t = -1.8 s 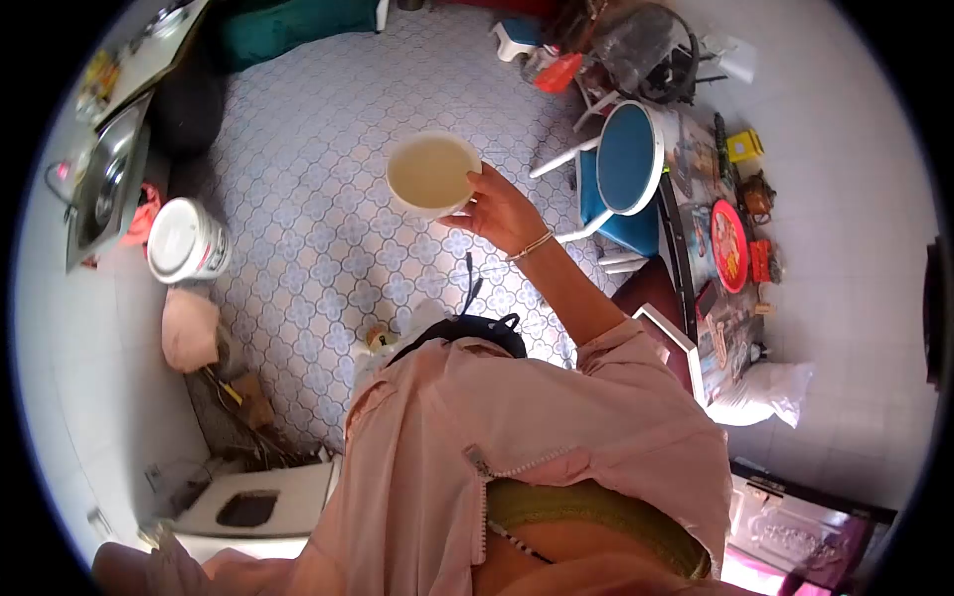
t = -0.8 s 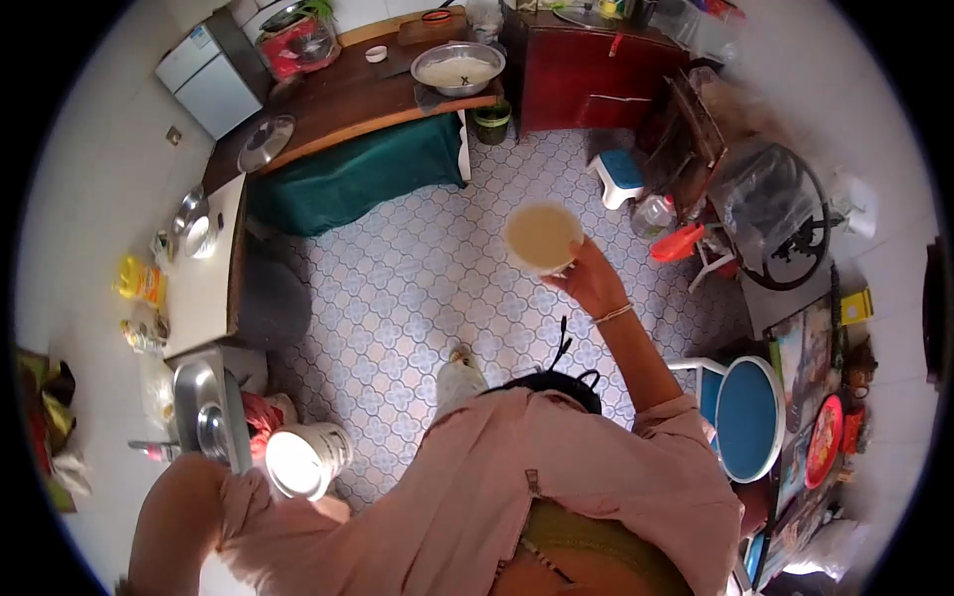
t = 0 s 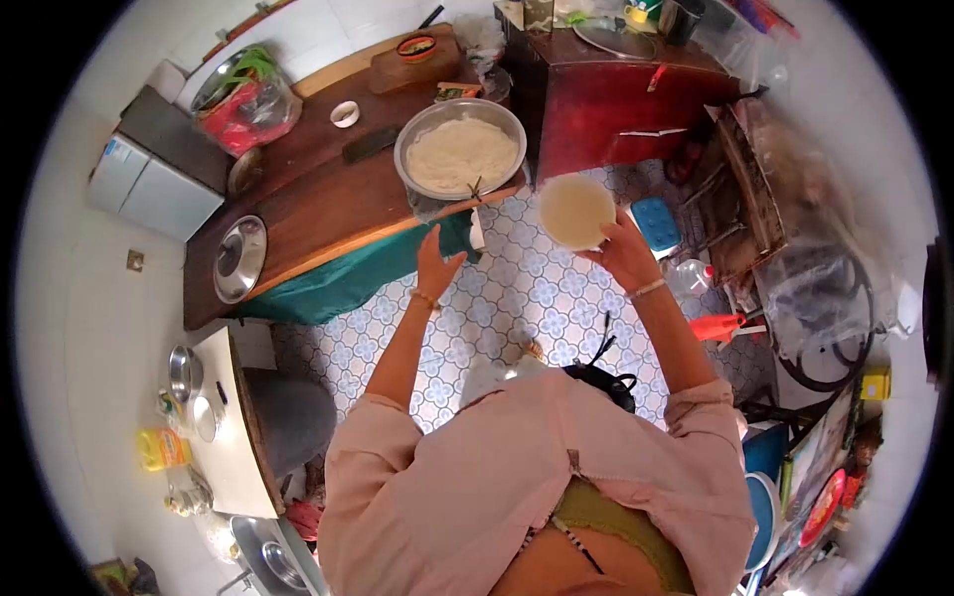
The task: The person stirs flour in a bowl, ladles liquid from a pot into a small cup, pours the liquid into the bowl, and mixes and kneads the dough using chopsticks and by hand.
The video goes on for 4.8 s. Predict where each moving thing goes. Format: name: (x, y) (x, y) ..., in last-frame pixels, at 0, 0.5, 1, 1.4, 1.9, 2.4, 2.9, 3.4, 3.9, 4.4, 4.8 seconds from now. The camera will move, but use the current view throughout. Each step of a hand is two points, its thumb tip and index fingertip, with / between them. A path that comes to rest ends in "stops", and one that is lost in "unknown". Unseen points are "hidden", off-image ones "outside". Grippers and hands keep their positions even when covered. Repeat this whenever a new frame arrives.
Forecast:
small white bowl: (575, 213) (512, 101) (505, 92) (505, 101) (494, 102) (506, 102) (504, 96) (501, 91) (495, 94) (454, 110) (434, 120)
pair of dark chopsticks: (475, 189) (483, 177) (429, 158) (465, 148) (457, 142) (447, 133) (439, 164) (422, 125) (435, 158) (449, 176) (449, 173)
left hand: (464, 254)/(438, 225) (479, 174)/(481, 165) (432, 138)/(435, 140) (463, 137)/(467, 131) (460, 123)/(464, 122) (451, 117)/(455, 113) (439, 143)/(446, 139) (425, 109)/(429, 104) (443, 137)/(447, 135) (450, 151)/(450, 150) (447, 146)/(446, 142)
right hand: (604, 224)/(595, 200) (531, 101)/(527, 98) (518, 90)/(519, 90) (517, 99)/(521, 98) (504, 99)/(510, 95) (514, 100)/(521, 94) (515, 91)/(515, 93) (513, 87)/(513, 88) (507, 89)/(510, 88) (463, 100)/(459, 100) (442, 114)/(438, 111)

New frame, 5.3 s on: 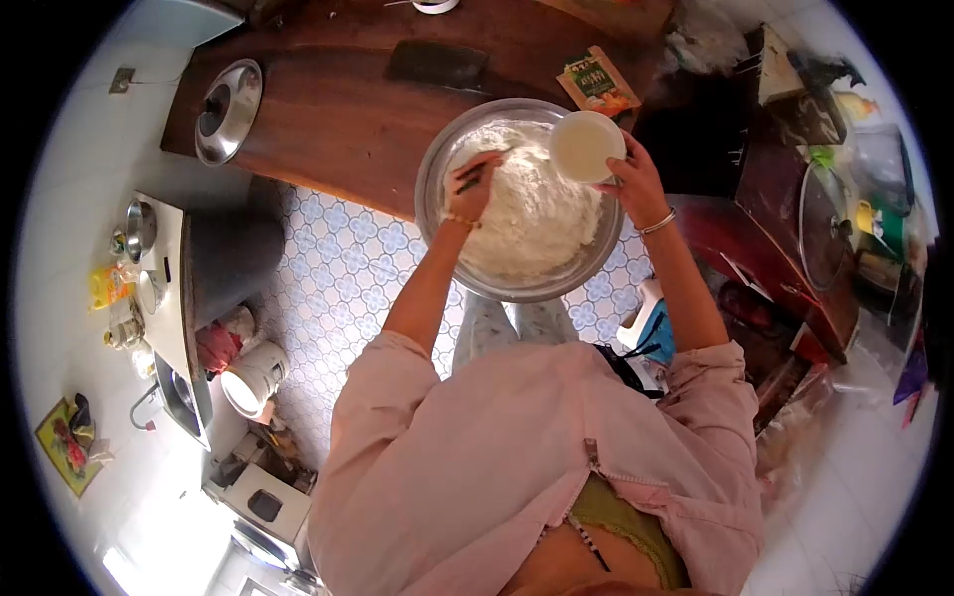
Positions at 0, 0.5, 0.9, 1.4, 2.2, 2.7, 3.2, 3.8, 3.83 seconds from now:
small white bowl: (586, 148) (596, 167) (605, 171) (603, 175) (619, 190) (608, 222) (610, 219) (581, 224) (576, 224)
pair of dark chopsticks: (480, 171) (475, 178) (500, 281) (478, 172) (508, 228) (477, 253) (461, 271) (481, 213) (482, 220)
left hand: (494, 168)/(498, 160) (486, 176)/(493, 165) (503, 285)/(530, 276) (492, 174)/(497, 161) (521, 224)/(529, 217) (491, 251)/(496, 246) (470, 274)/(482, 268) (480, 202)/(493, 191) (479, 216)/(494, 204)
right hand: (608, 159)/(612, 133) (617, 179)/(622, 154) (627, 186)/(633, 159) (623, 189)/(633, 159) (636, 205)/(648, 170) (630, 233)/(635, 202) (631, 232)/(638, 199) (602, 234)/(609, 194) (597, 232)/(603, 192)

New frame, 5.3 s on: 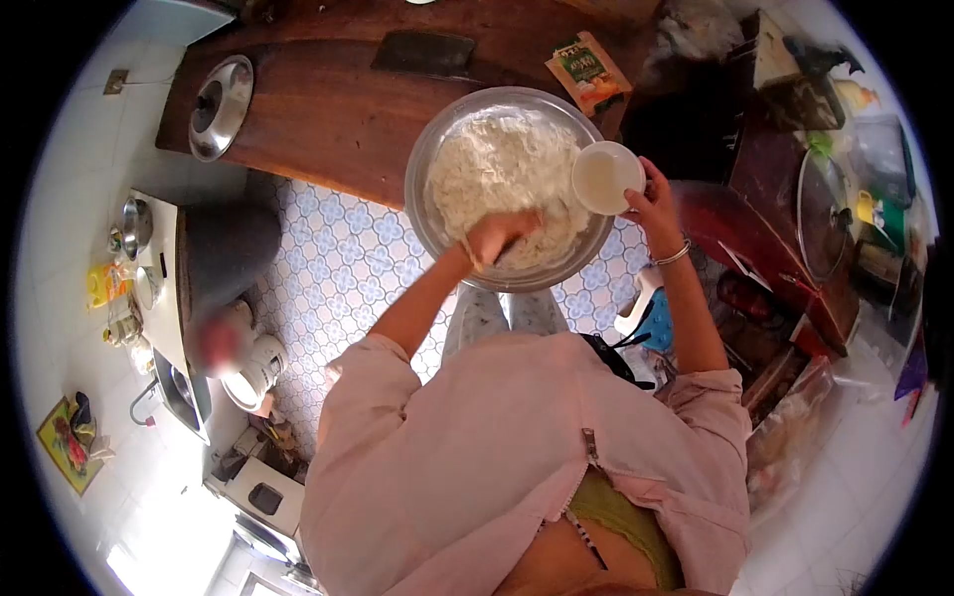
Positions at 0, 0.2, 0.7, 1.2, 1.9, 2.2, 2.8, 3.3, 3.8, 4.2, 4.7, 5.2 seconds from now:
small white bowl: (608, 177) (608, 175) (600, 158) (594, 166) (611, 192) (569, 229) (577, 175) (575, 178) (578, 159) (562, 147) (519, 133) (590, 112)
pair of dark chopsticks: (510, 241) (470, 161) (481, 277) (511, 175) (498, 246) (433, 243) (455, 208) (472, 244) (422, 218) (469, 159) (427, 161) (435, 163)
left hand: (525, 228)/(537, 217) (485, 155)/(493, 145) (492, 278)/(505, 274) (525, 171)/(533, 162) (510, 239)/(520, 233) (439, 245)/(453, 236) (467, 211)/(474, 201) (480, 246)/(490, 234) (431, 211)/(436, 203) (480, 157)/(487, 147) (442, 161)/(448, 153) (445, 154)/(448, 146)
right hand: (625, 191)/(638, 161) (624, 190)/(637, 161) (615, 171)/(628, 141) (619, 178)/(623, 149) (624, 210)/(638, 172) (586, 243)/(590, 196) (599, 185)/(606, 152) (597, 188)/(603, 156) (599, 168)/(608, 140) (578, 158)/(593, 131) (534, 147)/(545, 109) (607, 128)/(609, 89)

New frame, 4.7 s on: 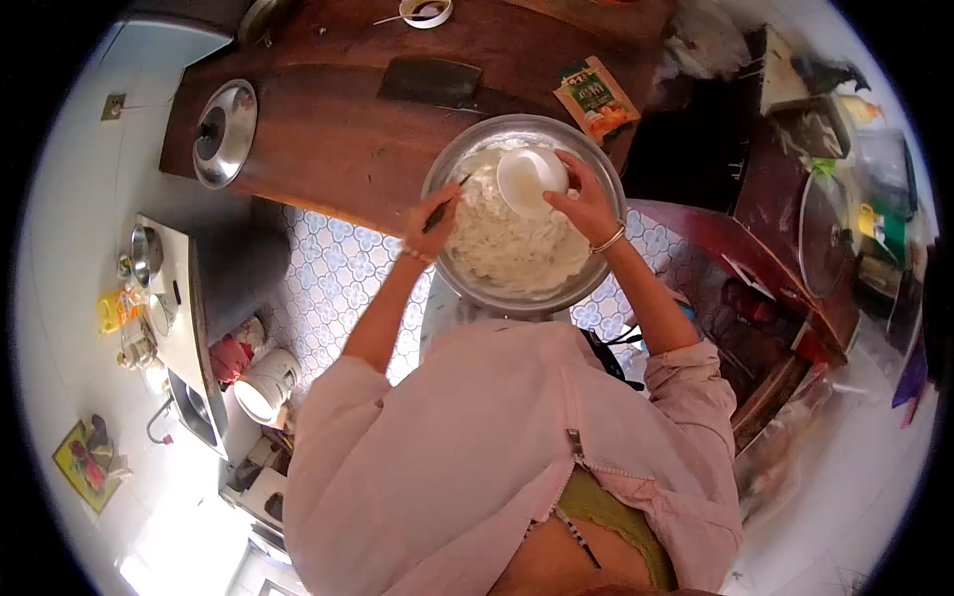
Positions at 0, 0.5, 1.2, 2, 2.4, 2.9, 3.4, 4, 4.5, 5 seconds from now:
small white bowl: (532, 180) (608, 163) (604, 170) (618, 197) (615, 197) (587, 221) (543, 193) (559, 152) (551, 76) (534, 73)
pair of dark chopsticks: (443, 207) (451, 210) (530, 243) (541, 260) (480, 301) (477, 286) (502, 282) (507, 291) (466, 264) (452, 241)
left hand: (458, 207)/(463, 199) (461, 200)/(463, 192) (534, 231)/(542, 214) (549, 246)/(553, 234) (490, 298)/(498, 289) (488, 282)/(494, 268) (505, 277)/(511, 263) (512, 286)/(520, 276) (476, 252)/(474, 246) (457, 226)/(458, 217)
right hand: (547, 196)/(557, 155) (618, 178)/(620, 135) (617, 185)/(617, 141) (635, 207)/(631, 162) (629, 205)/(628, 160) (601, 226)/(592, 179) (561, 202)/(544, 155) (579, 157)/(578, 109) (567, 80)/(566, 69) (547, 80)/(546, 80)

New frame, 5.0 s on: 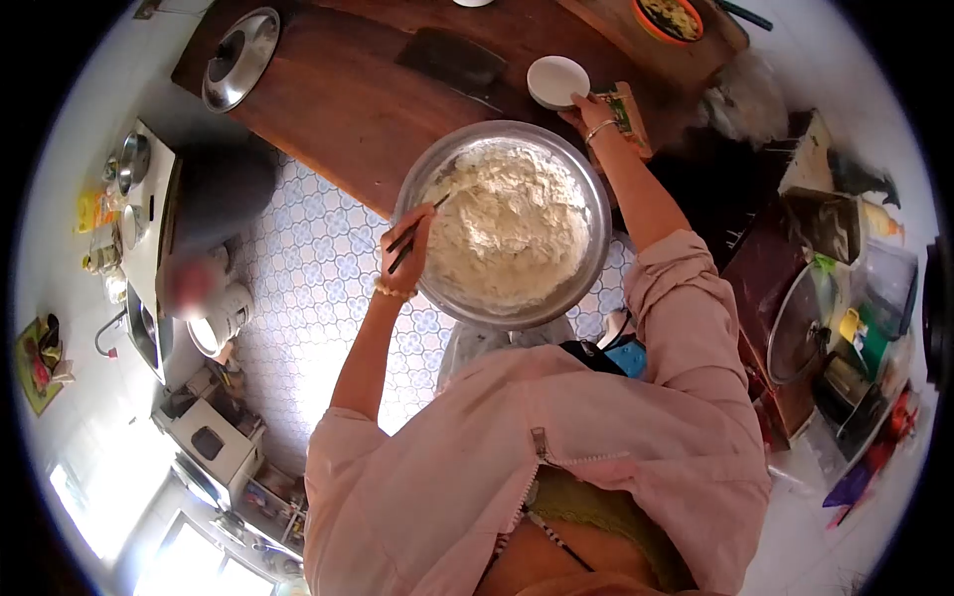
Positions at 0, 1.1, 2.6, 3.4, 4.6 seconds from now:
pair of dark chopsticks: (416, 232) (412, 221) (424, 276) (441, 239) (452, 205)
large metal basin of flour: (502, 223) (498, 218) (475, 213) stops
left hand: (425, 219)/(429, 210) (431, 217)/(436, 210) (438, 277)/(457, 271) (455, 232)/(465, 227) (464, 222)/(472, 203)
right hand: (569, 93)/(569, 92) (584, 232)/(593, 221) (565, 226)/(580, 211) (567, 226)/(586, 206) (567, 225)/(586, 205)

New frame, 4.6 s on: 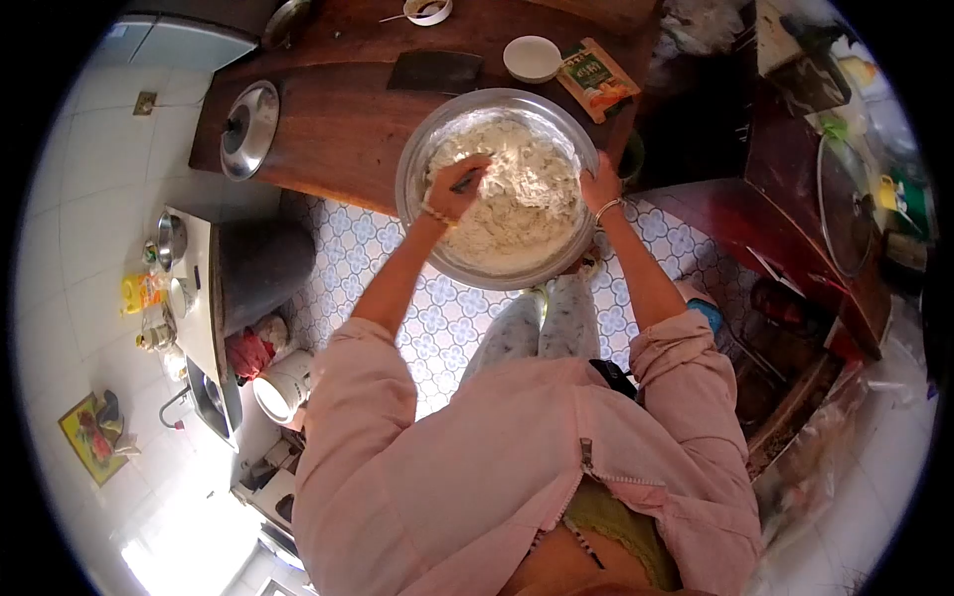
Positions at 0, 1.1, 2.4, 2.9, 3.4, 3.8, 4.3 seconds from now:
pair of dark chopsticks: (471, 176) (538, 257) (524, 234) (521, 228) stops
left hand: (486, 189)/(489, 169) (535, 250)/(546, 234) (465, 189)/(468, 201) (497, 204)/(504, 207) (495, 207)/(504, 212) (487, 208)/(498, 214) (454, 185)/(463, 191)
right hand: (585, 169)/(596, 146) (541, 244)/(522, 259) (538, 265)/(528, 261) (533, 268)/(529, 264) (529, 262)/(528, 256) (529, 254)/(528, 257) (522, 265)/(525, 260)

